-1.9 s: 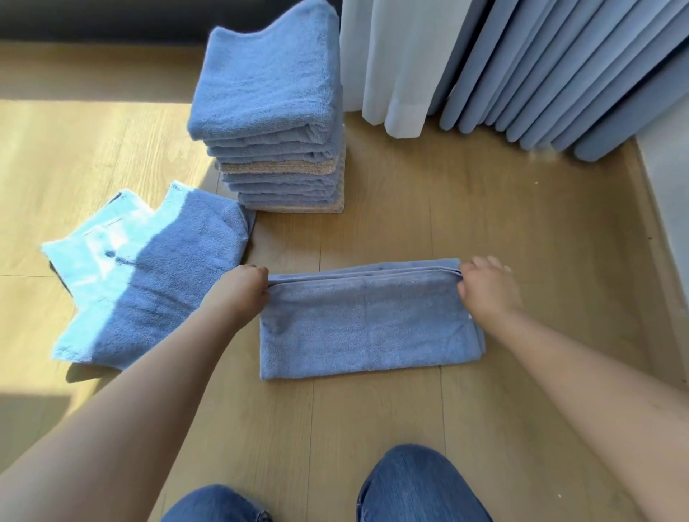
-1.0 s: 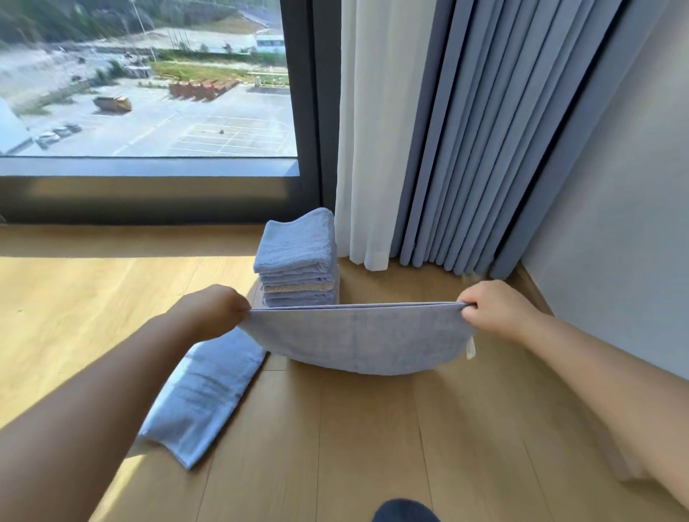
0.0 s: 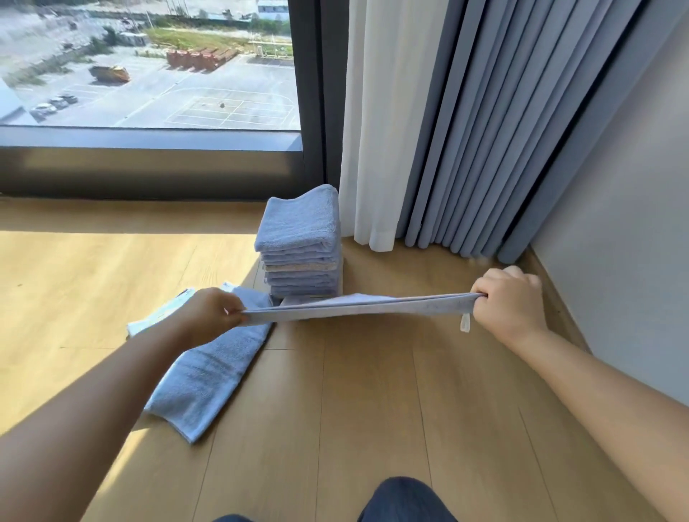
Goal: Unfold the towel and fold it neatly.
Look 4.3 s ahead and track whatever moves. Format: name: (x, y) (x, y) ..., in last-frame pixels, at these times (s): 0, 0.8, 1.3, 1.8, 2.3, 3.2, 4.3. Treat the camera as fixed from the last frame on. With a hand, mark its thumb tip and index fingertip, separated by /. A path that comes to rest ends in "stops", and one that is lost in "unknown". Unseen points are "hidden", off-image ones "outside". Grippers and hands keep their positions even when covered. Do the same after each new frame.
blue hand towel with plain hem: (361, 307) (351, 403) (347, 396) (347, 396) (347, 396) (343, 403) (361, 379)
left hand: (239, 310)/(241, 314) (260, 364)/(261, 369) (262, 353)/(255, 360) (333, 394)/(325, 384) (304, 386)/(290, 367) (426, 432)/(454, 419) (363, 409)/(370, 410)
right hand: (490, 299)/(471, 299) (447, 372)/(438, 375) (439, 343)/(435, 338) (351, 383)/(357, 356) (367, 390)/(381, 365) (415, 373)/(415, 372) (375, 331)/(383, 316)

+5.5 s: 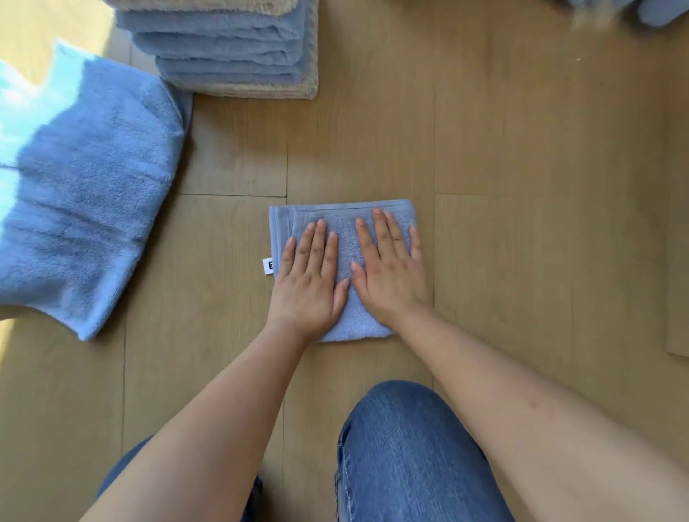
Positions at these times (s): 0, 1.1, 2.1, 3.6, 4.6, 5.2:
blue hand towel with plain hem: (346, 269) (314, 305) outside outside stops
blue hand towel with woven stripes: (75, 192) (75, 192) (75, 192) (75, 192) (75, 192) (130, 256)
blue striped towel with white tag: (16, 102) (16, 102) (16, 102) (16, 102) (16, 102) (61, 176)
left hand: (343, 272)/(320, 234) (273, 341)/(252, 307) unknown
right hand: (355, 260)/(361, 217) (372, 306)/(368, 260) unknown

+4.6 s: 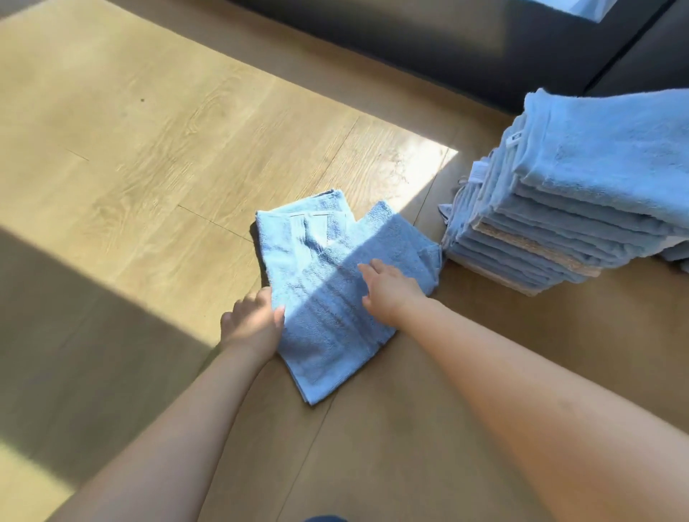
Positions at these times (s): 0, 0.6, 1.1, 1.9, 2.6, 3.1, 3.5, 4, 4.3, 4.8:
blue hand towel with woven stripes: (344, 301) (376, 355) (462, 475) (452, 459) (441, 402) (570, 394) (661, 389) (544, 423) (553, 427) (541, 428)
blue striped towel with white tag: (301, 231) (339, 271) (446, 357) (389, 305) stops
left hand: (278, 302)/(265, 283) (304, 350)/(298, 328) (388, 421)/(388, 404) (388, 382)/(390, 389) (351, 330)/(356, 332) (442, 313)/(450, 298) (482, 362)/(521, 355) (423, 480)/(450, 467) (491, 365)/(495, 348) (483, 352)/(486, 319)
right hand: (366, 292)/(360, 261) (389, 364)/(386, 333) (477, 491)/(477, 452) (514, 420)/(514, 378) (537, 379)/(537, 361) outside outside (643, 516)/(615, 492) (659, 435)/(646, 406) (632, 441)/(635, 425)

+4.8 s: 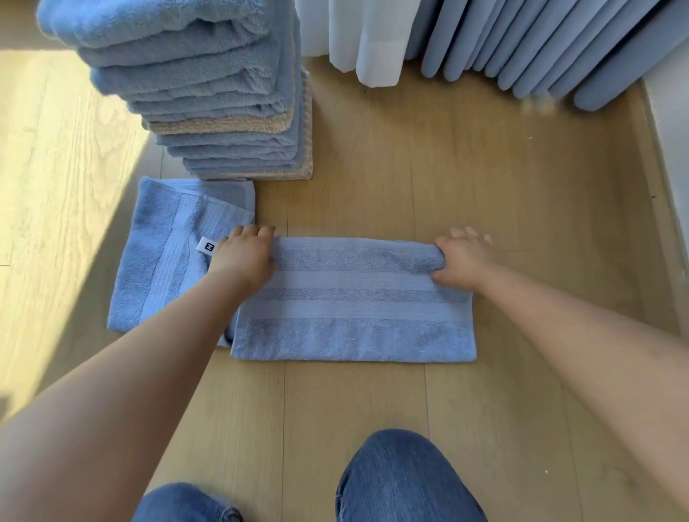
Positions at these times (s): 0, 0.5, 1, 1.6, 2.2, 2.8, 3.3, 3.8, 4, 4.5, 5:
blue hand towel with woven stripes: (355, 299) (356, 302) (353, 308) (391, 297) (393, 234) (394, 243) (434, 177) (376, 322) (370, 331) stops
left hand: (270, 258)/(267, 224) (239, 264)/(258, 249) (199, 269)/(211, 263) outside outside/(12, 104) outside outside (216, 420)/(240, 404) (238, 383)/(255, 364) (341, 267)/(339, 227) (318, 241)/(299, 210)
right hand: (432, 269)/(436, 253) (447, 256)/(444, 254) (497, 266)/(479, 263) outside outside outside outside (529, 423)/(501, 404) (497, 393)/(483, 373) (428, 258)/(441, 223) (420, 259)/(444, 230)

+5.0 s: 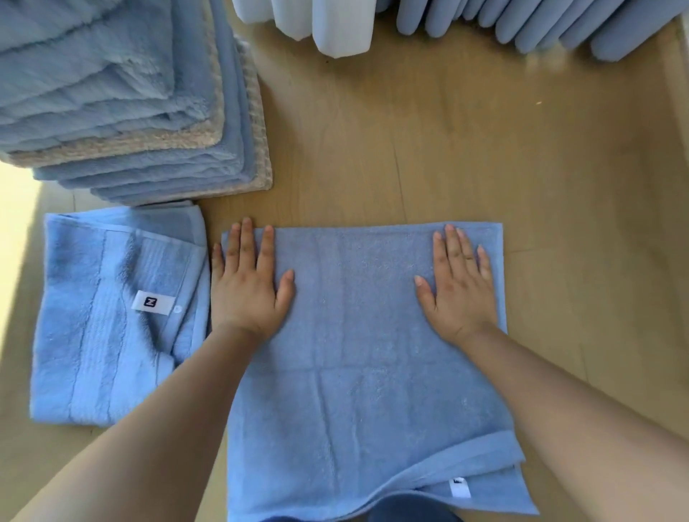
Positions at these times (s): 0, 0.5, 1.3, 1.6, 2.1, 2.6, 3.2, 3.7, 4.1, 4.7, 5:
blue hand towel with woven stripes: (366, 366) (366, 366) (366, 366) (364, 350) (361, 321) (366, 278) (360, 273) (360, 273) (361, 275) (388, 296) (467, 323)
left hand: (290, 269)/(264, 228) (305, 346)/(286, 302) (249, 519)/(271, 474) (247, 513)/(269, 483) (252, 387)/(243, 395) (216, 241)/(213, 230) (352, 284)/(336, 237) (266, 280)/(225, 246) (398, 313)/(439, 270) (468, 376)/(482, 376) (576, 364)/(574, 381)
right hand: (418, 274)/(443, 234) (433, 357)/(428, 303) (489, 484)/(466, 431) (490, 479)/(464, 434) (517, 364)/(496, 337) (505, 219)/(498, 166) (356, 275)/(356, 227) (442, 272)/(466, 224) (470, 241)/(472, 239) (491, 231)/(499, 228) (566, 204)/(605, 209)

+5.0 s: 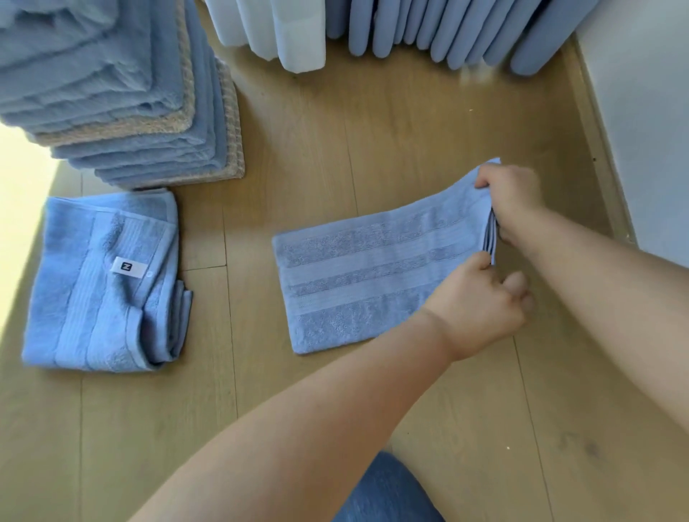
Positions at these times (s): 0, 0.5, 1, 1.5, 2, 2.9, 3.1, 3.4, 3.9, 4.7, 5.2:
blue hand towel with woven stripes: (382, 269) (330, 290) (330, 280) (330, 280) (330, 284) (16, 99) outside outside outside stops
blue striped towel with white tag: (105, 282) (105, 282) (105, 282) (105, 282) (105, 282) (105, 282) (105, 282) (105, 282) (105, 282) (136, 302) (229, 355)
left hand: (463, 297)/(473, 320) (279, 365)/(299, 363) (316, 271)/(319, 233) (329, 262)/(313, 224) (298, 317)/(269, 290) outside outside outside outside (100, 337)/(68, 314) (192, 384)/(164, 358)
right hand: (471, 182)/(492, 181) (276, 237)/(288, 203) (356, 241)/(358, 205) (335, 265)/(342, 223) (376, 306)/(393, 273) (157, 168)/(120, 21) outside outside outside (189, 330)/(168, 300) (280, 381)/(262, 354)

